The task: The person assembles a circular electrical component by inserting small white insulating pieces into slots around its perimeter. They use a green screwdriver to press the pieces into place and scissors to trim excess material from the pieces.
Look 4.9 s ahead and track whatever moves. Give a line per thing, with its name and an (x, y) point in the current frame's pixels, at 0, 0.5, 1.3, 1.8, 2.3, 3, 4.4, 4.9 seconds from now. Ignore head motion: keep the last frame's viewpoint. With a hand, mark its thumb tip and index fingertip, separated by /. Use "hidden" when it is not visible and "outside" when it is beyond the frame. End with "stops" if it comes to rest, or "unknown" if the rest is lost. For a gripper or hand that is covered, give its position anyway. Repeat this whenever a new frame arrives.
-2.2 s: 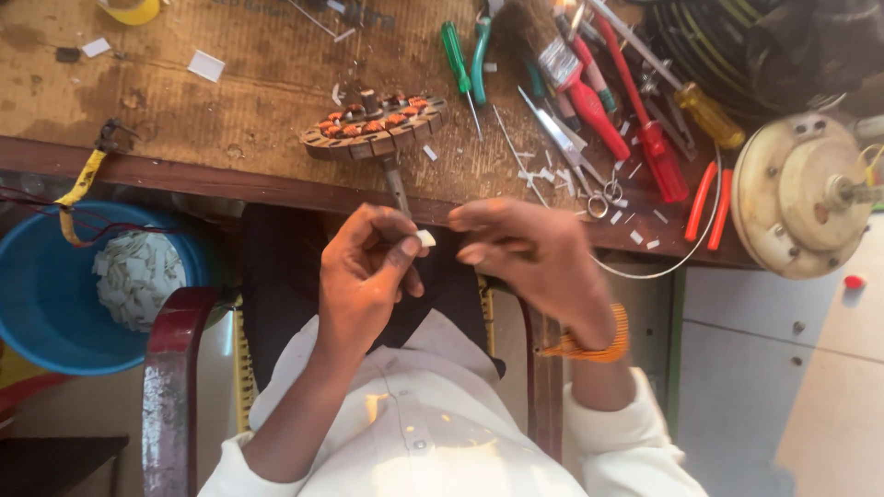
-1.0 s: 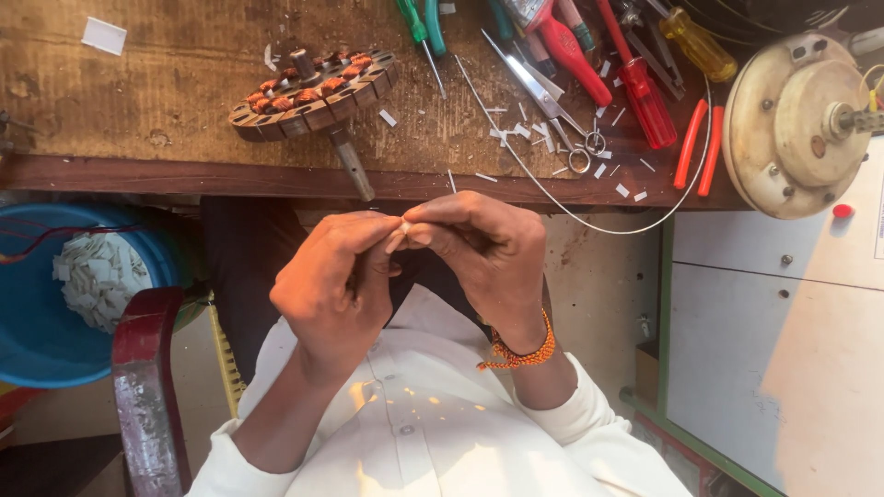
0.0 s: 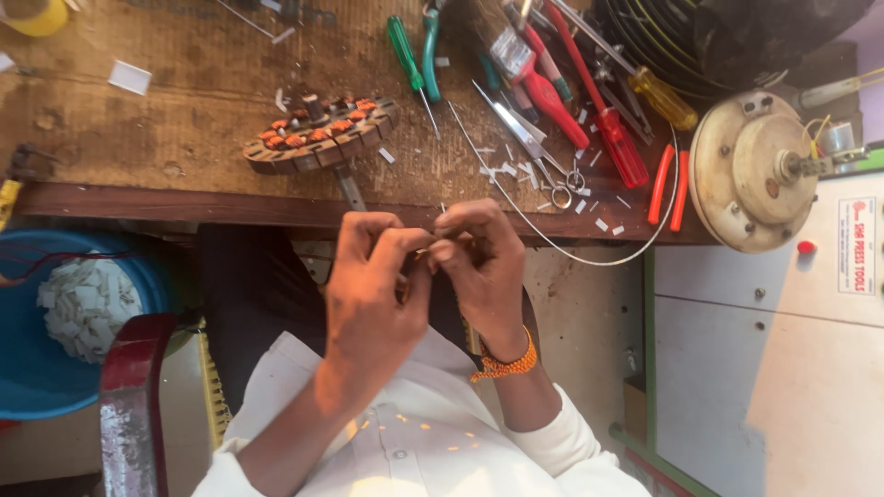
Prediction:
round stator with copper coils and shaft: (322, 135) (322, 135) (322, 135) (322, 135) (322, 135) (322, 135) (338, 117) (332, 104)
small folded white insulating piece: hidden hidden hidden hidden (408, 270) (415, 326) (398, 176) (357, 133)
left hand: (425, 249)/(423, 235) (403, 261)/(404, 252) (390, 281)/(389, 278) (388, 264)/(384, 261) (394, 269)/(389, 257) (411, 326)/(411, 304) (350, 134)/(309, 15) (344, 123)/(331, 63)
right hand: (439, 242)/(445, 222) (423, 262)/(436, 248) (404, 294)/(415, 281) (405, 260)/(403, 249) (405, 270)/(418, 257) (433, 314)/(428, 310) (412, 169)/(415, 167) (364, 134)/(371, 123)

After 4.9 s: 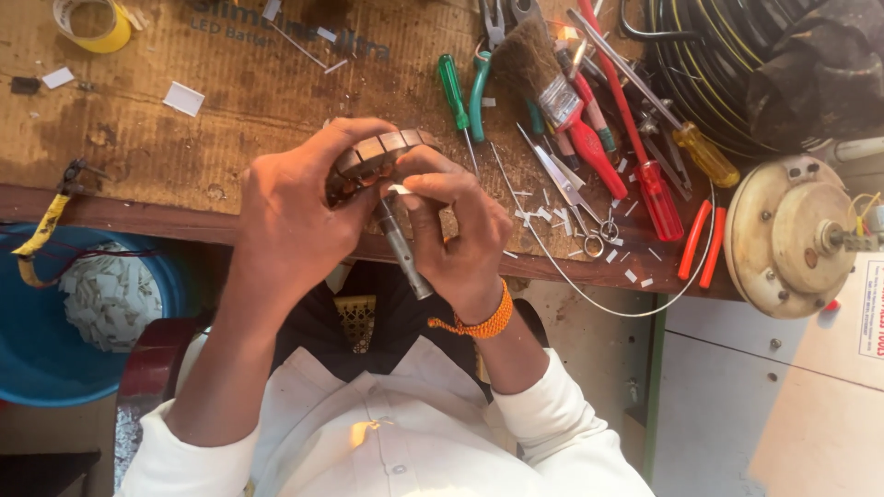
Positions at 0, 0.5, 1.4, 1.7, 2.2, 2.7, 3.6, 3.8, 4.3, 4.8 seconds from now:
round stator with copper coils and shaft: (376, 157) (377, 163) (374, 175) (373, 173) (374, 172) (370, 187) (386, 184) (384, 184) (378, 180) (358, 184)
small folded white insulating piece: (399, 189) (403, 214) (406, 183) (402, 186) (396, 182) (397, 198) (398, 195) (398, 195) (390, 188) (375, 209)
left hand: (386, 178)/(382, 122) (385, 171)/(391, 129) (392, 183)/(396, 137) (393, 184)/(395, 136) (390, 186)/(398, 139) (376, 209)/(400, 145) (391, 206)/(384, 189) (389, 205)/(378, 192) (381, 204)/(373, 192) (372, 223)/(372, 195)
right hand: (405, 189)/(416, 183) (408, 204)/(422, 199) (417, 183)/(422, 174) (418, 186)/(418, 179) (417, 184)/(409, 171) (412, 204)/(413, 188) (424, 206)/(409, 195) (425, 208)/(409, 197) (425, 205)/(400, 188) (402, 211)/(392, 192)

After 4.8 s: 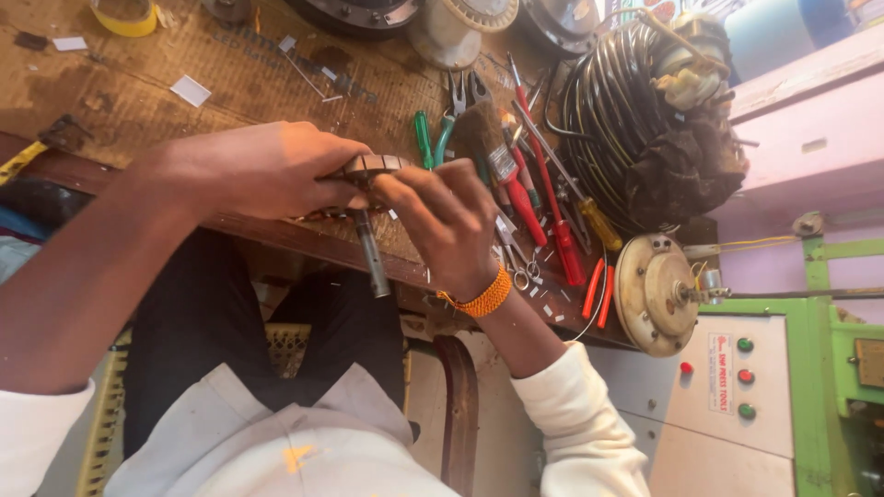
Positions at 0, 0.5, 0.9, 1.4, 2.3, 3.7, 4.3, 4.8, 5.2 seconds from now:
round stator with copper coils and shaft: (359, 174) (351, 195) (354, 208) (361, 217) (369, 230) (368, 206) (363, 194) (365, 181) (370, 186)
small folded white insulating piece: (372, 194) (358, 208) (361, 221) (368, 229) hidden hidden hidden hidden hidden
green screwdriver: (425, 145) (425, 145) (425, 145) (425, 145) (425, 145) (425, 145) (425, 145) (467, 132) (503, 263)
left hand: (363, 209)/(362, 190) (359, 227)/(360, 166) (365, 223)/(340, 187) (367, 228)/(345, 201) (377, 257)/(365, 218) (357, 218)/(363, 185) (371, 213)/(366, 180) (372, 216)/(375, 176) (366, 216)/(378, 180)
right hand: (390, 203)/(391, 181) (362, 216)/(376, 163) (366, 222)/(371, 185) (370, 225)/(375, 197) (381, 246)/(403, 206) (377, 220)/(395, 188) (452, 155)/(444, 138) (454, 150)/(468, 113) (500, 261)/(527, 236)

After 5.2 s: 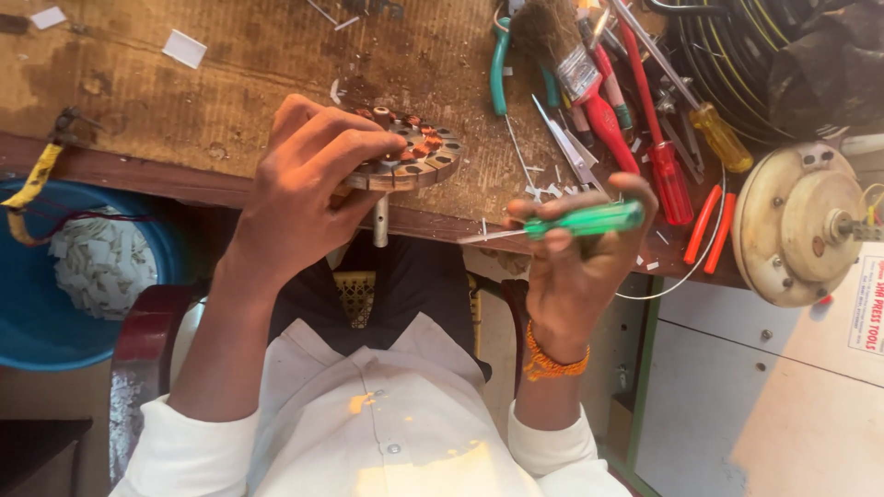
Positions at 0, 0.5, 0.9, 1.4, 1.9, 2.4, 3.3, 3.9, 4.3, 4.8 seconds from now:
green screwdriver: (566, 224) (493, 246) (485, 238) (488, 250) (486, 249) (487, 246) (552, 206) (512, 209) (496, 208) (492, 167)
right hand: (560, 231)/(597, 190) (462, 238)/(522, 245) (447, 224)/(484, 214) (436, 230)/(453, 218) (439, 227)/(455, 217) (440, 220)/(457, 213) (518, 204)/(541, 180) (465, 204)/(497, 175) (448, 200)/(476, 173) (442, 169)/(461, 133)

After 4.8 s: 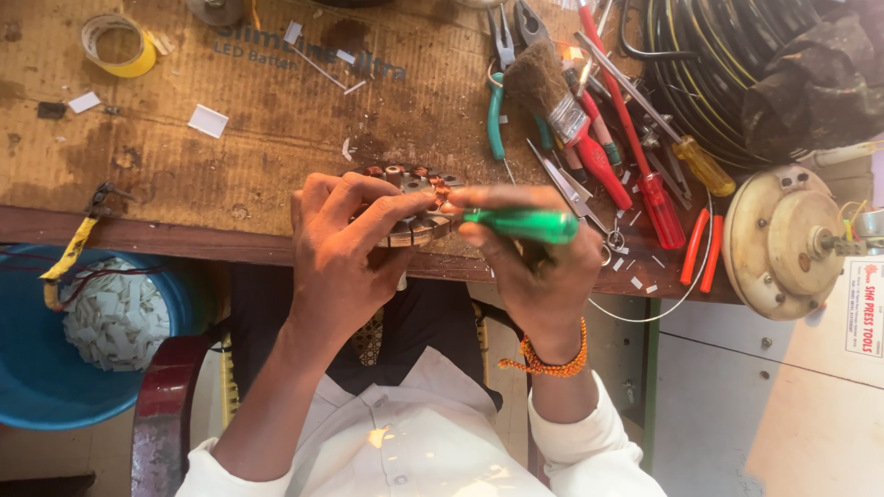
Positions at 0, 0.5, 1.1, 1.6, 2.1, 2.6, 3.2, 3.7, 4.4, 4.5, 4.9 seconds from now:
round stator with copper coils and shaft: (398, 207) (403, 205) (403, 213) (410, 204) (411, 194) (443, 198) (448, 194) (444, 194) stops
green screwdriver: (508, 222) (499, 233) (517, 224) (510, 224) (607, 234) (566, 257) (520, 296) (540, 271) (533, 300) (530, 294) (550, 283)
left hand: (413, 243)/(430, 195) (405, 247)/(430, 194) (411, 247)/(429, 199) (423, 236)/(448, 188) (391, 214)/(413, 165) (426, 209)/(471, 163) (445, 211)/(488, 181) (437, 209)/(483, 183) (437, 214)/(480, 180) (439, 214)/(479, 181) (440, 213)/(473, 183)
right hand: (464, 226)/(481, 196) (457, 232)/(472, 206) (480, 224)/(496, 198) (474, 221)/(483, 200) (592, 224)/(589, 207) (534, 245)/(540, 224) (487, 275)/(508, 262) (510, 255)/(524, 242) (501, 277)/(518, 265) (494, 270)/(510, 258) (511, 266)/(526, 248)

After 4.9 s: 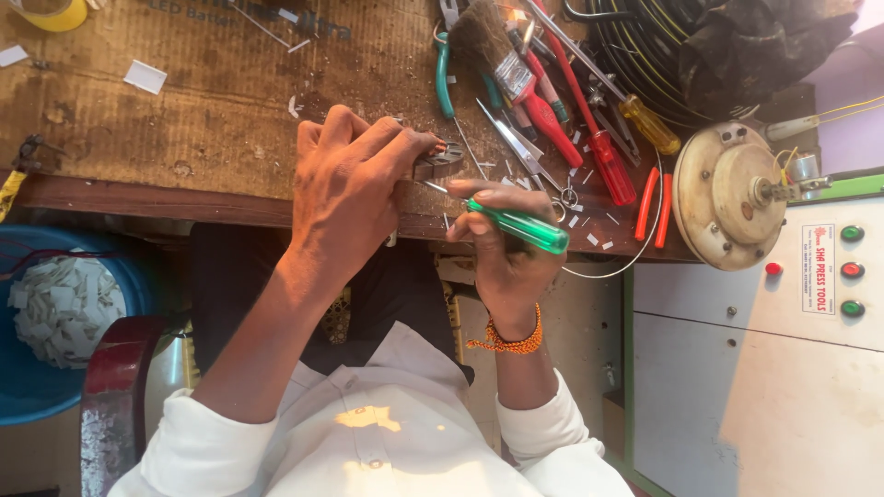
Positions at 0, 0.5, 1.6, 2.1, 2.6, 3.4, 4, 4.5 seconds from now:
round stator with copper coils and shaft: (399, 156) (398, 154) (385, 153) (393, 170) (396, 158) (378, 93) (375, 100) (375, 100)
green screwdriver: (506, 221) (480, 229) (471, 59) stops
flat white insulating paper square: (145, 76) (145, 76) (145, 76) (145, 76) (145, 76) (145, 76) (199, 142) (238, 219)
steel scissors: (529, 159) (529, 159) (529, 159) (529, 159) (529, 159) (529, 159) (539, 153) (553, 185)
left hand: (403, 173)/(430, 137) (401, 172)/(425, 137) (361, 184)/(392, 135) (378, 189)/(403, 144) (389, 188)/(402, 138) (347, 124)/(333, 41) (207, 178)/(181, 142) (235, 225)/(216, 211)
right hand: (471, 212)/(483, 194) (449, 210)/(456, 199) (481, 130)/(482, 95) (418, 191)/(406, 120) (426, 187)/(447, 116) (569, 197)/(579, 172) (573, 199)/(580, 172) (590, 214)/(586, 180)

